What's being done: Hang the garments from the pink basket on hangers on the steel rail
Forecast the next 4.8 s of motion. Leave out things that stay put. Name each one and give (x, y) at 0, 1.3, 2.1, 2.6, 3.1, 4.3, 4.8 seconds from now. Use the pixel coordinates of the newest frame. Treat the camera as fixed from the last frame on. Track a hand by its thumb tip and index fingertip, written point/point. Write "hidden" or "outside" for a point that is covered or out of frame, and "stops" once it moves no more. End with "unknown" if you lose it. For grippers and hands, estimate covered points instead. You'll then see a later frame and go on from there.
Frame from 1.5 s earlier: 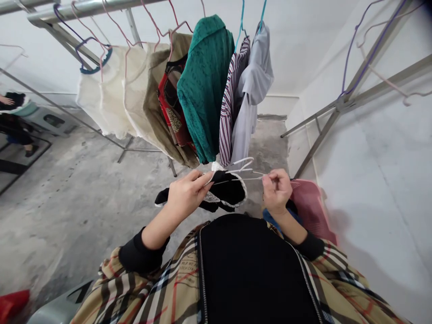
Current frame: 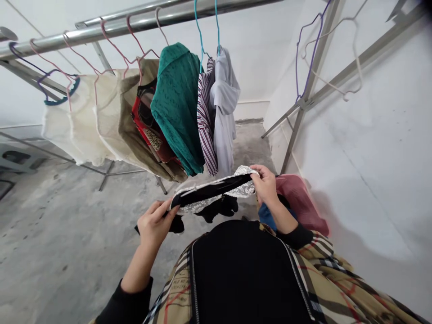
black top with white lace collar: (215, 193) (239, 193) (258, 192) (253, 196) (258, 192) (247, 113) (237, 102)
white wire hanger: (216, 186) (227, 175) (260, 172) (250, 184) (262, 168) (246, 43) (246, 45)
left hand: (175, 205)/(174, 199) (195, 189)/(199, 184) (219, 174)/(217, 170) (206, 171)/(208, 166) (220, 184)/(223, 177) (205, 200)/(204, 193) (222, 200)/(221, 195)
right hand: (251, 176)/(248, 170) (269, 184)/(263, 182) (304, 190)/(294, 184) (287, 194)/(279, 192) (300, 182)/(293, 179) (244, 65)/(241, 64) (254, 175)/(252, 170)

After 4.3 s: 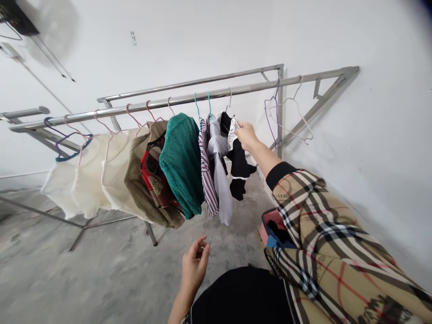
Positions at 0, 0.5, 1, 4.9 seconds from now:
blue blouse: (277, 238) (277, 238) (304, 246) (266, 194)
left hand: (208, 245)/(206, 237) (226, 244)/(224, 237) (261, 238)/(258, 236) (253, 191)/(254, 187)
right hand: (232, 126)/(229, 126) (253, 212)/(250, 206) (301, 271)/(304, 271) unknown

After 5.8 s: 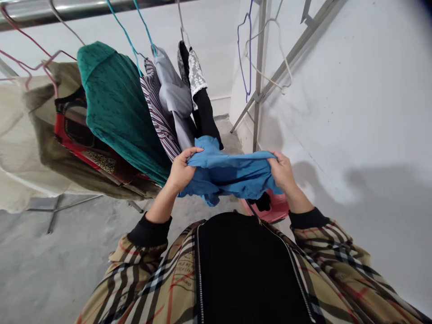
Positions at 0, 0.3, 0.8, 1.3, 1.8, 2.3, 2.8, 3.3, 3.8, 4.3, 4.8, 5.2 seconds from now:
blue blouse: (231, 174) (239, 177) (249, 174) (246, 172) (236, 168) (230, 186) (204, 192) (203, 185) (208, 176) (215, 190) (219, 185) (217, 178)
purple wire hanger: (244, 54) (244, 54) (244, 54) (244, 54) (244, 54) (244, 54) (245, 39) (245, 118) (245, 186) (234, 180) (235, 177) (230, 164)
left hand: (201, 161)/(203, 151) (207, 185)/(213, 176) (231, 182)/(230, 177) (241, 184)/(237, 180) (198, 160)/(201, 152) (200, 163)/(200, 162) (203, 169)/(203, 167) (191, 160)/(191, 157) (204, 160)/(203, 158) (222, 178)/(227, 173) (217, 185)/(228, 175) (202, 171)/(208, 159)
right hand: (266, 158)/(261, 153) (266, 149)/(260, 145) (260, 145)/(253, 145) (258, 151)/(250, 148) (266, 146)/(259, 137) (253, 172)/(250, 169) (239, 51)/(241, 52) unknown

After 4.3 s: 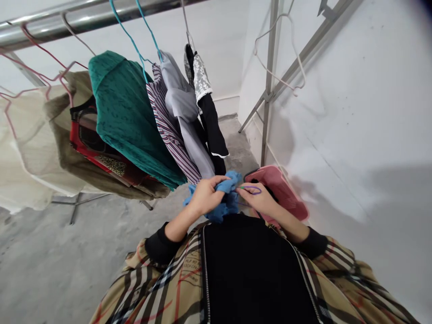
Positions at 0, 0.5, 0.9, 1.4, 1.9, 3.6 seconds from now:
blue blouse: (219, 198) (223, 192) (220, 185) (215, 182) (223, 185) (233, 185)
purple wire hanger: (240, 188) (241, 185) (236, 172) (222, 171) (217, 174) (234, 163)
left hand: (227, 185)/(233, 180) (221, 192)/(233, 182) (206, 178)/(213, 166) (194, 178)/(197, 172) (185, 182)/(186, 177) (192, 193)/(189, 179)
right hand: (237, 190)/(238, 196) (243, 182)/(250, 193) (250, 187)/(252, 188) (261, 174)/(258, 174) (277, 164)/(274, 161) (278, 172)/(275, 173)

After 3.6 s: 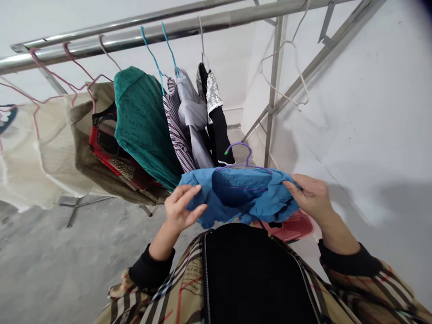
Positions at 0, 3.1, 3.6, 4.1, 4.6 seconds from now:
blue blouse: (238, 193) (253, 102) stops
purple wire hanger: (242, 171) hidden hidden hidden (248, 52)
black garment with sequin flower: (288, 206) (288, 206) (287, 171) (304, 156) (320, 194)
left hand: (200, 198)/(198, 185) (252, 210)/(250, 209) (243, 217)/(239, 220) (254, 208)/(252, 208) (278, 201)/(274, 169)
right hand: (285, 182)/(281, 182) (268, 202)/(268, 202) (257, 194)/(257, 194) (298, 184)/(297, 184) (406, 170)/(405, 172)

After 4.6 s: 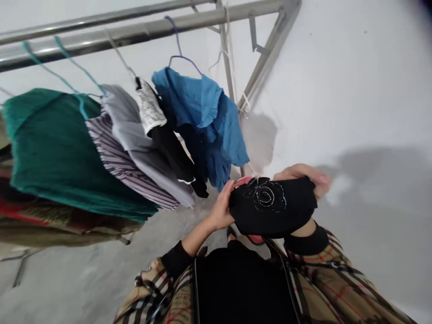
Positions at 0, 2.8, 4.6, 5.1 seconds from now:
black garment with sequin flower: (271, 205) (207, 242) (135, 276) (131, 272)
pale pinkish-white wire hanger: (228, 81) (228, 81) (228, 160) (221, 241)
left hand: (241, 214)/(233, 181) (104, 239)/(101, 227) (112, 259)/(115, 248) (113, 261)/(115, 248)
right hand: (322, 184)/(322, 184) (196, 228)/(201, 222) (236, 199)/(241, 190) (222, 231)/(218, 233)

